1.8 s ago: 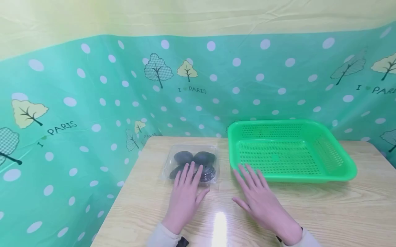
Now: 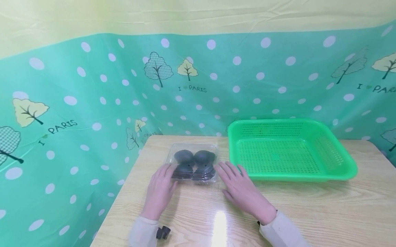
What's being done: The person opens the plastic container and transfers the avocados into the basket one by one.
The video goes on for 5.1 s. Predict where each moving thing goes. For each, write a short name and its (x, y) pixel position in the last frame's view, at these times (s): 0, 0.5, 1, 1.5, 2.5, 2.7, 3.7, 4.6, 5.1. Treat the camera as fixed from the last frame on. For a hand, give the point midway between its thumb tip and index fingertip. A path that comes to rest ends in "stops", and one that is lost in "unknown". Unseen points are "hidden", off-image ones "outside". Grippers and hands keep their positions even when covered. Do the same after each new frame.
right hand: (217, 179) (216, 180) (214, 179) (212, 176) (207, 175) (207, 174) (206, 172) stops

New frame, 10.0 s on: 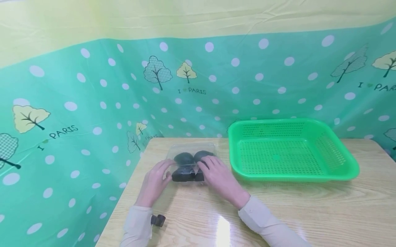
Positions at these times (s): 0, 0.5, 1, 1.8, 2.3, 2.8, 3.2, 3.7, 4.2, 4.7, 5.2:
left hand: (169, 169) (168, 166) (165, 162) (160, 161) (159, 157) (158, 153) (158, 148) (158, 143) (159, 139) (159, 134) (158, 128)
right hand: (200, 168) (201, 166) (201, 163) (207, 160) (209, 155) (211, 149) (211, 144) (211, 140) (210, 137) (210, 132) (210, 129)

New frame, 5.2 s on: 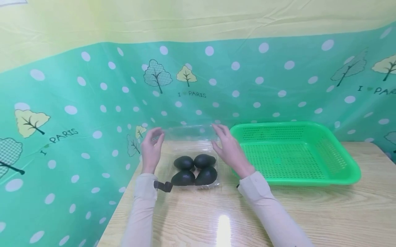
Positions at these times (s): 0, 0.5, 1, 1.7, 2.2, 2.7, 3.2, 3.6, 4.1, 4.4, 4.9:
left hand: (159, 131) (157, 130) (158, 136) (159, 148) (161, 157) (160, 162) (161, 166) (161, 169) stops
right hand: (210, 133) (211, 133) (208, 139) (202, 156) (201, 168) (201, 175) (200, 178) stops

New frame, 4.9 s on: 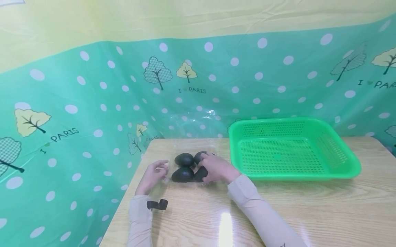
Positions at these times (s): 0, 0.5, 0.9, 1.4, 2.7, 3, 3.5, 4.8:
dark avocado: (203, 174) (202, 174) (202, 174) (202, 172) (202, 166) (203, 165) (206, 162) (222, 154)
right hand: (199, 177) (198, 177) (198, 176) (198, 175) (197, 168) (198, 166) (201, 164) (217, 156)

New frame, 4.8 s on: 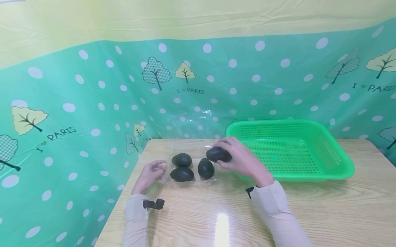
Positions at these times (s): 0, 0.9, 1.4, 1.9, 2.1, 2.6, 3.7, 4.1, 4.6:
dark avocado: (219, 154) (232, 153) (237, 153) (242, 154) (244, 155) (247, 157) (250, 162) (248, 164) (244, 164)
right hand: (214, 156) (226, 154) (232, 154) (238, 154) (240, 155) (243, 157) (246, 162) (248, 160) (246, 154)

